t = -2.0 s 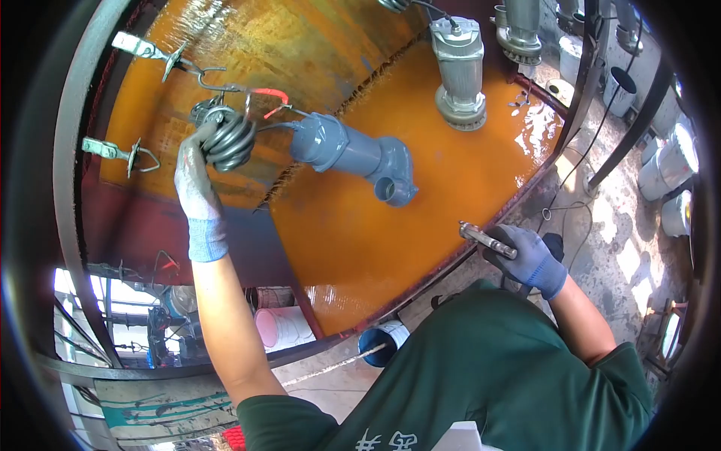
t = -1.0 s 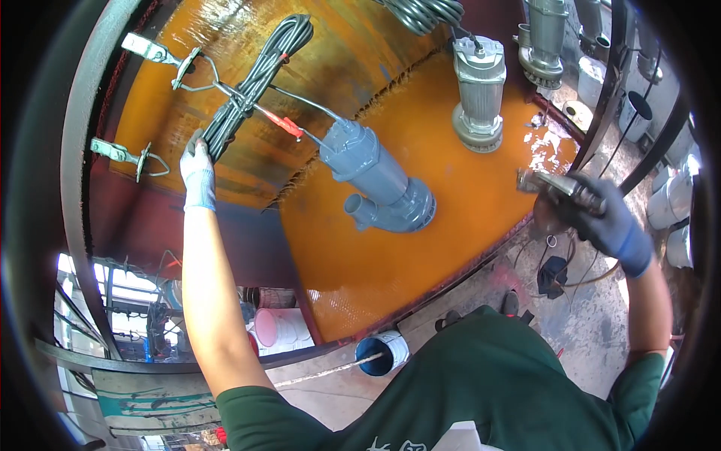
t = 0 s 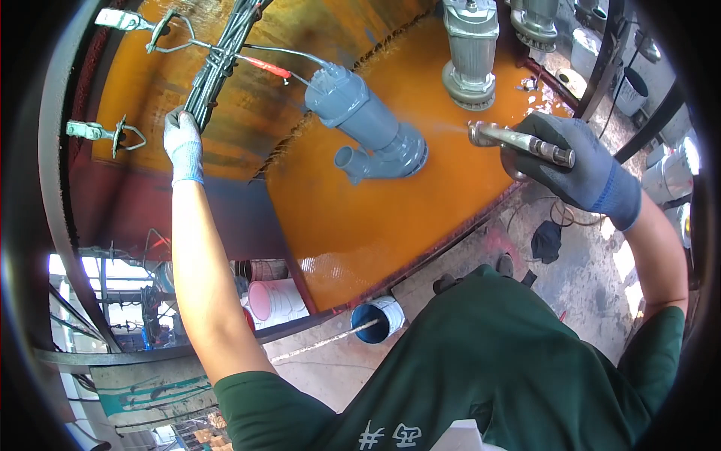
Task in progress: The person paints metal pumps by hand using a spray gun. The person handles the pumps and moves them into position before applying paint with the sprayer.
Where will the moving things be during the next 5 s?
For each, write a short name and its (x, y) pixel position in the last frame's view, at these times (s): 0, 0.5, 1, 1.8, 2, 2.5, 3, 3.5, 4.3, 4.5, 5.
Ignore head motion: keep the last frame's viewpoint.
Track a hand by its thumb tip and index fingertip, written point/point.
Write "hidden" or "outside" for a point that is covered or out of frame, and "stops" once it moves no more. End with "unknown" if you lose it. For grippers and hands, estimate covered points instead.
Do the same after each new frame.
metal spray gun: (516, 142) (410, 126) (361, 146) (520, 232) (494, 187) (396, 101) (439, 117) (493, 191) (543, 228) (549, 227) (585, 180)
blue-grey painted pump: (365, 124) (370, 120) (370, 111) (350, 130) (351, 132) (347, 129) (353, 122) (358, 123) (348, 133) (347, 136) (344, 143)
long black cable bundle: (225, 59) (226, 68) (230, 68) (237, 64) (253, 48) (274, 36) (272, 41) (246, 47) (244, 55) (244, 63) (215, 65)
left hand: (183, 112)/(187, 108) (188, 115)/(190, 114) (189, 112)/(186, 110) (168, 141)/(148, 124) (188, 129)/(175, 110) (219, 122)/(196, 103) (217, 133)/(197, 111) (217, 127)/(194, 110) (229, 143)/(195, 116) (242, 151)/(202, 124) (325, 192)/(318, 174)
right hand: (520, 172)/(525, 151) (416, 149)/(432, 143) (368, 168)/(382, 156) (523, 245)/(523, 238) (501, 203)/(497, 193) (401, 116)/(419, 112) (444, 130)/(450, 130) (490, 199)/(492, 198) (544, 236)/(544, 230) (551, 237)/(552, 231) (579, 191)/(580, 184)

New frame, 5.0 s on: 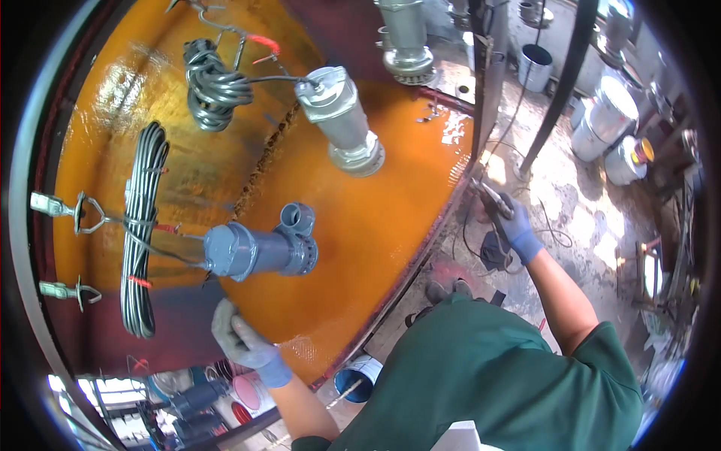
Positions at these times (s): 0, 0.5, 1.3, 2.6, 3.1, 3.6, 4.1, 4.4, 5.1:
metal spray gun: (491, 197) (481, 145) (461, 181) (453, 168) (457, 164) (462, 149) (455, 169) (455, 163) (456, 162)
silver metal pump: (340, 120) (340, 120) (349, 117) (315, 147) (309, 143) (314, 139) (310, 143) (310, 142) (327, 138)
black cable bundle with red ties: (212, 86) (212, 86) (212, 86) (231, 30) (207, 27) (209, 35) (188, 56) (186, 98) (232, 45)
left hand: (236, 318)/(229, 302) (315, 218)/(290, 196) (316, 121)/(300, 100) (250, 139)/(242, 140) (249, 100)/(242, 114) (254, 102)/(243, 113) (246, 113)/(253, 111) (244, 116)/(247, 113) (253, 115)/(236, 122)
right hand: (488, 212)/(488, 203) (479, 157)/(482, 150) (469, 188)/(467, 182) (459, 177)/(459, 175) (463, 170)/(465, 168) (466, 158)/(468, 156) (462, 175)/(463, 174) (460, 168)/(461, 165) (463, 167)/(461, 167)

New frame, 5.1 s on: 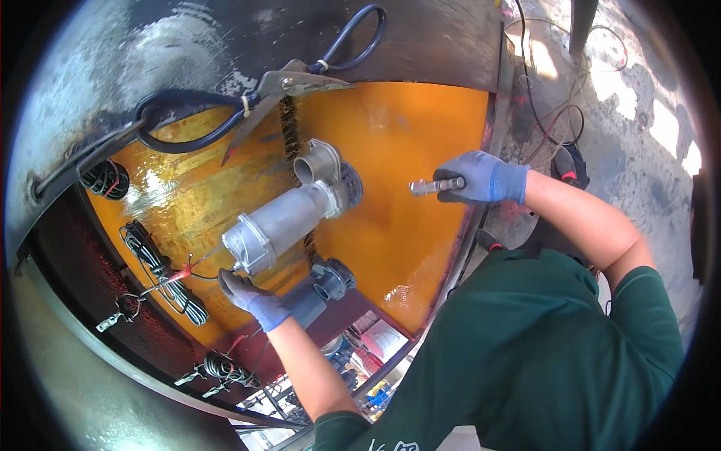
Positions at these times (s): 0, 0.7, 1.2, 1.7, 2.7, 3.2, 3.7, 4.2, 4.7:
metal spray gun: (435, 186) (443, 181) (445, 180) (458, 168) (449, 213) (441, 218) (437, 218) (441, 192) (438, 218)
silver metal pump: (291, 214) (271, 230) (253, 235) (264, 240) (264, 231) (265, 225) (265, 222) (264, 217) (264, 224)
black cable bundle with red ties: (163, 273) (133, 280) (120, 299) (124, 292) (128, 295) (129, 296) (130, 304) (137, 307) (146, 331)
left hand: (222, 273)/(221, 269) (203, 248)/(214, 248) (203, 252)/(198, 241) (197, 252)/(205, 240) (199, 246)/(205, 233) (200, 244)/(208, 233) (198, 246)/(202, 232) (205, 239)/(209, 226) (218, 243)/(215, 231)
right hand: (444, 196)/(447, 186) (441, 180)/(432, 185) (447, 184)/(447, 186) (461, 178)/(461, 178) (457, 217)/(461, 216) (450, 221)/(451, 212) (448, 223)/(449, 216) (452, 204)/(451, 194) (445, 218)/(446, 211)

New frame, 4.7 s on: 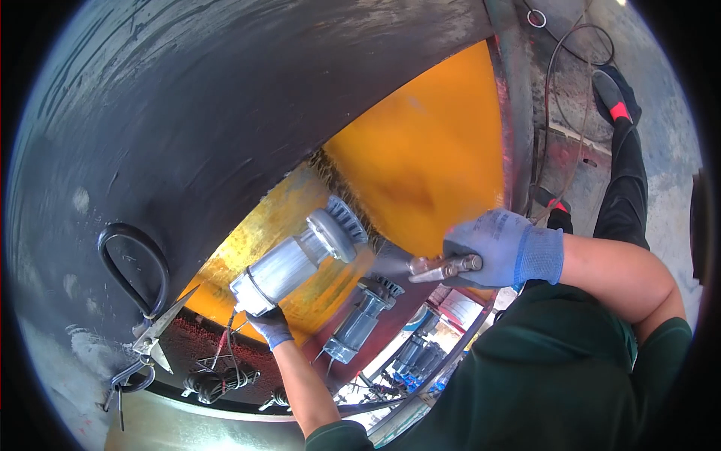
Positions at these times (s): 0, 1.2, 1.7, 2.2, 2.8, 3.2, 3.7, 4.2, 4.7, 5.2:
metal spray gun: (443, 267) (441, 211) (447, 200) (449, 218) (460, 216) (470, 244) (461, 243) (369, 314) (336, 354) (346, 338)
silver metal pump: (293, 259) (303, 267) (302, 265) (293, 264) (302, 268) (302, 265) (301, 258) (295, 260) (298, 275) (289, 281)
black cable bundle with red ties: (217, 381) (221, 343) (199, 332) (207, 334) (202, 336) (198, 338) (193, 344) (204, 337) (239, 347) (249, 349)
left hand: (254, 295)/(250, 282) (247, 328)/(243, 320) (246, 300)/(242, 299) (239, 298)/(239, 301) (252, 311)/(242, 304) (258, 316)/(241, 306) (264, 314)/(242, 303) (272, 291)/(253, 286) (260, 283)/(241, 280) (261, 288)/(244, 285)
right hand: (452, 267)/(455, 252) (444, 232)/(455, 217) (446, 215)/(452, 203) (457, 233)/(463, 218) (466, 234)/(470, 216) (479, 254)/(475, 231) (472, 260)/(473, 230) (389, 330)/(378, 313) (349, 363)/(334, 355) (360, 349)/(342, 341)

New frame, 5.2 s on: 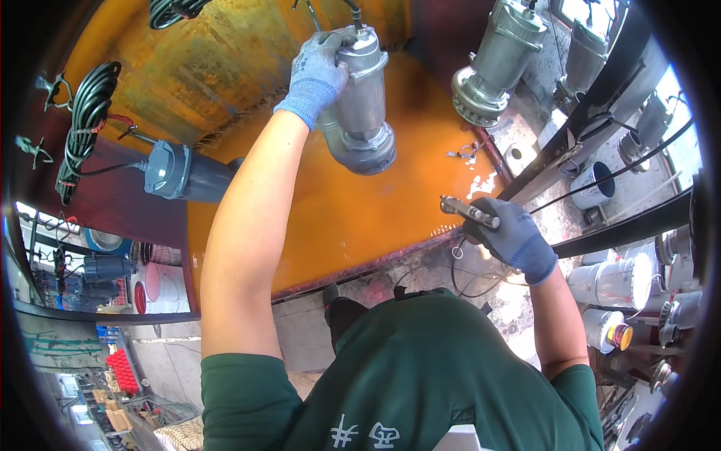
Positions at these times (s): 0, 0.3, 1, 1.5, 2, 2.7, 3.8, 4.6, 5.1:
metal spray gun: (469, 213) (449, 212) (465, 200) (455, 205) (454, 193) (481, 180) (534, 223) (490, 157) (435, 165)
silver metal pump: (358, 104) (356, 99) (341, 101) (353, 115) (367, 105) (346, 105) (341, 100) (337, 107) (339, 105)
black cable bundle with red ties: (177, 10) outside (199, 0) outside outside outside outside outside outside
left hand: (338, 61)/(349, 40) (335, 63)/(337, 49) (286, 82)/(293, 63) (334, 85)/(332, 67) (356, 80)/(351, 62) (340, 75)/(333, 60) (294, 67)/(292, 62) (293, 60)/(292, 47) (289, 60)/(294, 47)
right hand: (469, 227)/(479, 213) (450, 226)/(457, 211) (462, 216)/(471, 205) (460, 210)/(472, 201) (464, 201)/(476, 192) (478, 191)/(479, 190) (537, 232)/(546, 218) (488, 181)/(494, 173) (432, 183)/(443, 166)

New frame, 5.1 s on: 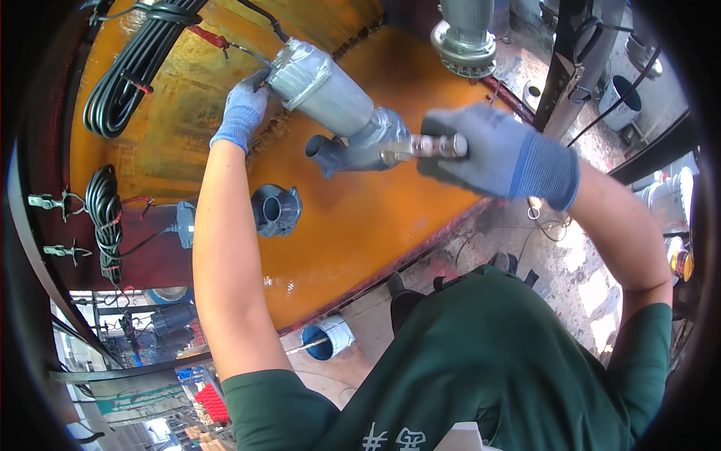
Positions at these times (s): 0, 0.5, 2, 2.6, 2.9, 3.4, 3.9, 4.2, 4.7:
metal spray gun: (422, 148) (532, 163) hidden hidden hidden hidden (437, 320) (449, 327) (462, 334)
left hand: (265, 87)/(266, 73) (316, 195)/(323, 194) (199, 420)/(192, 424) (178, 401)/(173, 411) (181, 404)/(171, 412) (176, 409)/(172, 412) (178, 406)/(182, 406) (179, 412)/(175, 411) (170, 413)/(172, 409)
right hand: (424, 169)/(434, 145) (531, 183)/(530, 164) (406, 292)/(404, 269) (323, 300)/(328, 282) (337, 299)/(343, 283) (390, 297)/(397, 285) (432, 328)/(438, 324) (445, 334)/(453, 335) (456, 339)/(470, 335)

